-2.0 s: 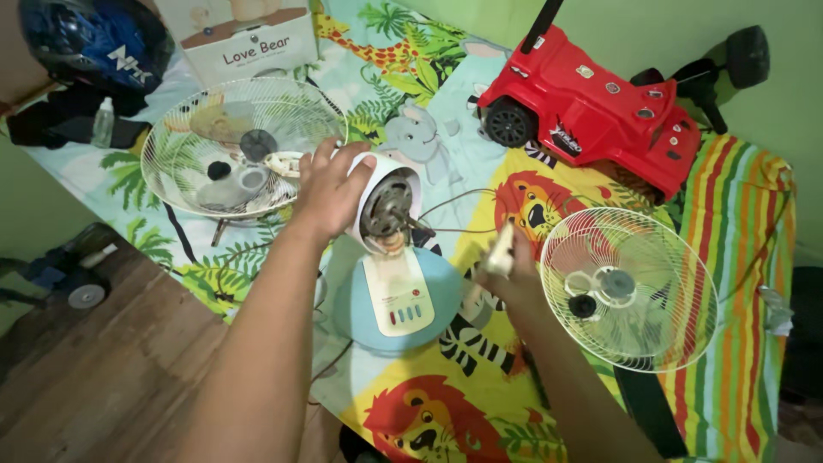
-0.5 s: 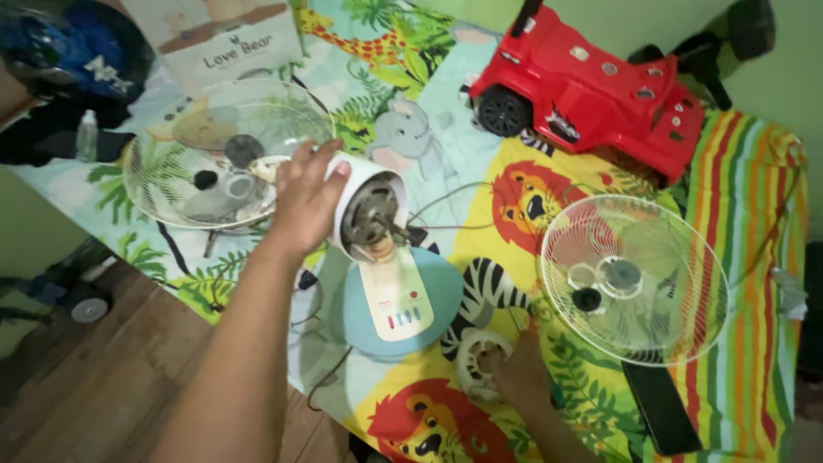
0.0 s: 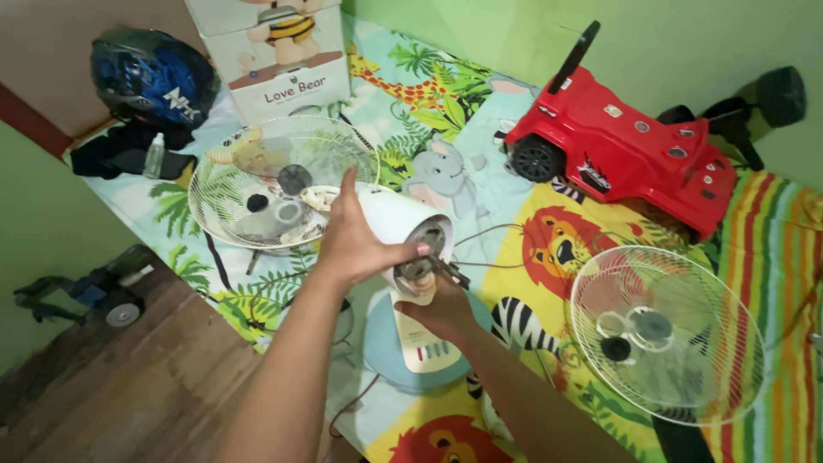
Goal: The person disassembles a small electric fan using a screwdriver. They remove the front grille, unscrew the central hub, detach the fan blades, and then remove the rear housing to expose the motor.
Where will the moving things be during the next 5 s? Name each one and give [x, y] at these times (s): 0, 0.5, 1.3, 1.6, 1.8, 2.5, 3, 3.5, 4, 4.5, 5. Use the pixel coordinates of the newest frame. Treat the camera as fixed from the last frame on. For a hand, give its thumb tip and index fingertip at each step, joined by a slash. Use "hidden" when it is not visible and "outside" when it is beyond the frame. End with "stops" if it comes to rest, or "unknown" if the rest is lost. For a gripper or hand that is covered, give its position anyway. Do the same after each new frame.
table fan body with blue base and motor: [418, 309] [415, 306] [422, 306] [427, 309] [432, 310] [418, 338] [449, 355] [459, 327] [453, 316] [488, 342] [471, 350]
white vented rear motor housing: [401, 225] [399, 227] [393, 236] [389, 234] [379, 235] [347, 263] [378, 289] [417, 296] [410, 284] [443, 299] [427, 297]
green-handled screwdriver: hidden hidden [572, 411] [572, 411] [572, 411] [572, 411] [572, 411] [572, 411] [572, 411] [564, 403] [540, 370]
left hand: [423, 252]/[343, 169] [414, 251]/[353, 167] [403, 254]/[351, 176] [393, 242]/[342, 171] [378, 245]/[334, 175] [322, 271]/[325, 217] [383, 309]/[385, 215] [384, 329]/[437, 252] [379, 312]/[427, 243] [463, 326]/[451, 258] [448, 293]/[432, 255]
right hand: [399, 306]/[411, 268] [404, 287]/[419, 270] [413, 294]/[416, 281] [405, 292]/[408, 279] [404, 292]/[409, 278] [385, 331]/[401, 298] [392, 335]/[415, 314] [390, 302]/[410, 280] [458, 328]/[479, 305] [574, 432]/[583, 429] [570, 398]/[563, 379]

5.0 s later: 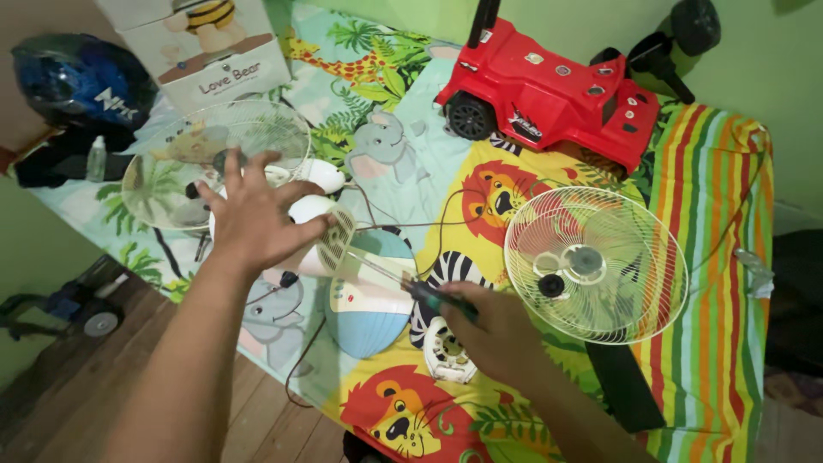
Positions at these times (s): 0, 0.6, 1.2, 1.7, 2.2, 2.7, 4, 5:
table fan body with blue base and motor: [360, 283] [349, 287] [343, 288] [342, 289] [344, 289] [338, 291] [343, 289] [347, 285]
white vented rear motor housing: [311, 237] [290, 244] [276, 248] [276, 250] [278, 250] [283, 252] [284, 248] [279, 244]
green-handled screwdriver: [424, 293] [393, 282] [367, 279] [367, 279] [368, 279] [375, 272] [355, 262] [375, 265]
left hand: [328, 230]/[316, 199] [301, 241]/[293, 204] [286, 247]/[279, 210] [285, 247]/[279, 210] [287, 247]/[280, 210] [296, 245]/[285, 208] [297, 240]/[285, 205] [291, 238]/[283, 204]
right hand: [447, 313]/[446, 300] [408, 294]/[408, 281] [391, 292]/[390, 283] [389, 287]/[387, 283] [391, 282]/[386, 287] [395, 279]/[398, 279] [387, 287]/[365, 256] [398, 270]/[399, 280]

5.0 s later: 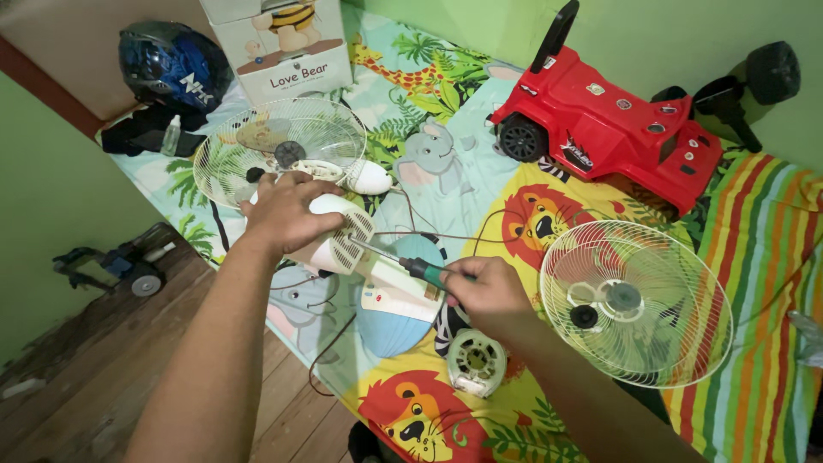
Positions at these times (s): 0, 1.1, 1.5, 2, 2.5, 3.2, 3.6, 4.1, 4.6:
green-handled screwdriver: [420, 268] [421, 269] [424, 262] [420, 257] [427, 259] [429, 268] [449, 254] [430, 257] [428, 258]
right hand: [444, 276]/[442, 286] [440, 286]/[440, 275] [440, 276]/[443, 258] [434, 288]/[430, 248] [443, 274]/[453, 266] [434, 291]/[427, 281] [488, 260]/[481, 252] [466, 257]/[459, 251] [468, 260]/[459, 254]

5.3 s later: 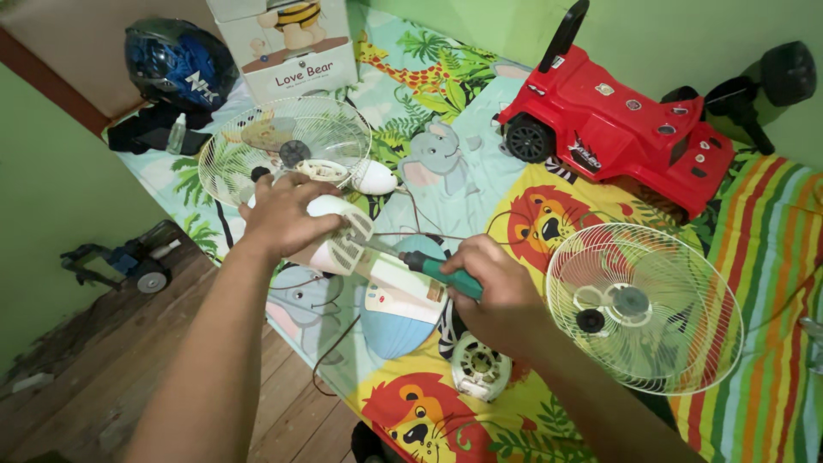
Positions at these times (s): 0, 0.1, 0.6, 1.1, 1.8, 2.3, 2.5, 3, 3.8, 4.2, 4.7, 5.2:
green-handled screwdriver: [428, 265] [430, 265] [428, 260] [430, 260] [464, 260] [425, 283] [424, 280] [421, 283] [422, 265] [424, 266] [425, 267] [503, 383]
right hand: [448, 286]/[446, 263] [448, 287]/[440, 253] [452, 274]/[458, 269] [453, 285]/[452, 259] [470, 288]/[456, 285] [439, 300]/[436, 280] [441, 297]/[434, 283] [437, 303]/[435, 281] [439, 281]/[445, 262] [451, 285]/[444, 262] [450, 285]/[443, 265] [509, 394]/[512, 382]

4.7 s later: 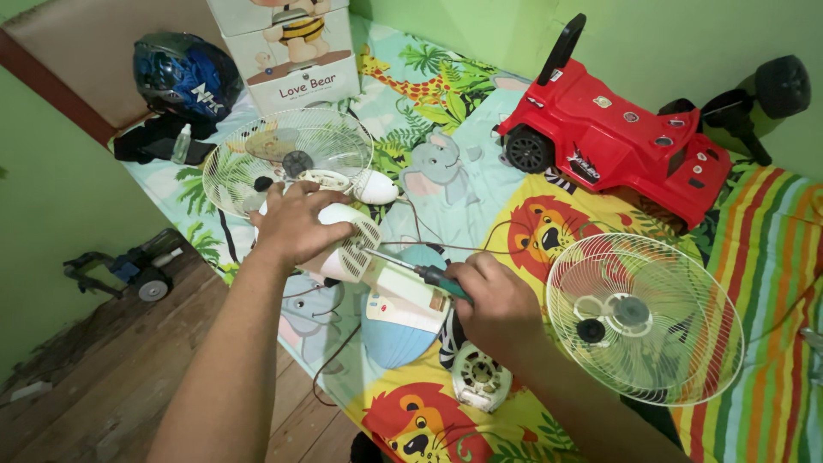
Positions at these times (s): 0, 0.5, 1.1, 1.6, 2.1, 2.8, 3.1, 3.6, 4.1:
table fan body with blue base and motor: [395, 293] [395, 294] [396, 291] [389, 298] [387, 298] [405, 293] [402, 292] [387, 305] [405, 307]
white vented rear motor housing: [338, 243] [338, 243] [342, 243] [339, 244] [346, 246] [351, 248] [350, 248] [361, 244] [424, 238]
green-handled screwdriver: [432, 277] [508, 393] hidden hidden hidden [542, 445] stops
left hand: [352, 236]/[343, 201] [351, 236]/[343, 202] [355, 238]/[344, 202] [357, 240]/[347, 205] [360, 243]/[354, 209] [362, 243]/[353, 206] [362, 243]/[353, 205] [317, 204]/[304, 178] [360, 214]/[366, 203]
right hand: [456, 294]/[450, 274] [514, 404]/[517, 392] [499, 379]/[506, 364] [361, 253]/[369, 246] [386, 257]/[387, 249] [517, 343]/[518, 338] [505, 326]/[515, 322] [361, 290]/[407, 221] [439, 286]/[466, 233]

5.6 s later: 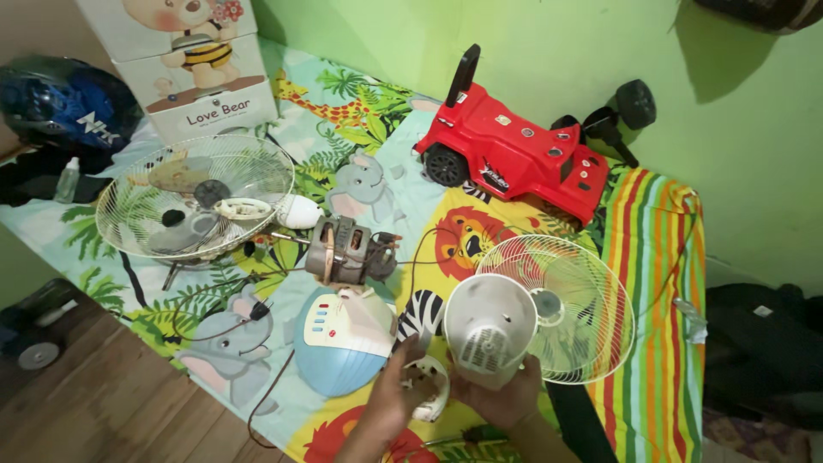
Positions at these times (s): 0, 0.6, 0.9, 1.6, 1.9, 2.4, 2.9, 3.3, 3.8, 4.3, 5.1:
table fan body with blue base and motor: [347, 315] [347, 315] [347, 315] [347, 315] [347, 315] [344, 306] [337, 309] [338, 296] [374, 295] [423, 294] [420, 290]
white vented rear motor housing: [490, 328] [441, 348] [426, 335] [457, 348] [512, 345] [540, 332] [531, 333] stops
left hand: [436, 380]/[416, 339] [469, 410]/[437, 346] [427, 367]/[409, 328] [449, 358]/[440, 344] [439, 358]/[421, 363] [376, 354]/[365, 338] [351, 325]/[330, 293] [336, 334]/[327, 299] [347, 325]/[345, 285] [324, 335]/[312, 310] [185, 229]/[161, 213]
right hand: [529, 349]/[472, 335] [498, 387]/[451, 366] [509, 341]/[476, 321] [479, 370]/[475, 359] [523, 367]/[518, 374] [547, 338]/[537, 348] [394, 339]/[423, 309] [338, 306]/[362, 284] [394, 295]/[407, 287] [433, 292]/[447, 291] [392, 311]/[411, 322]

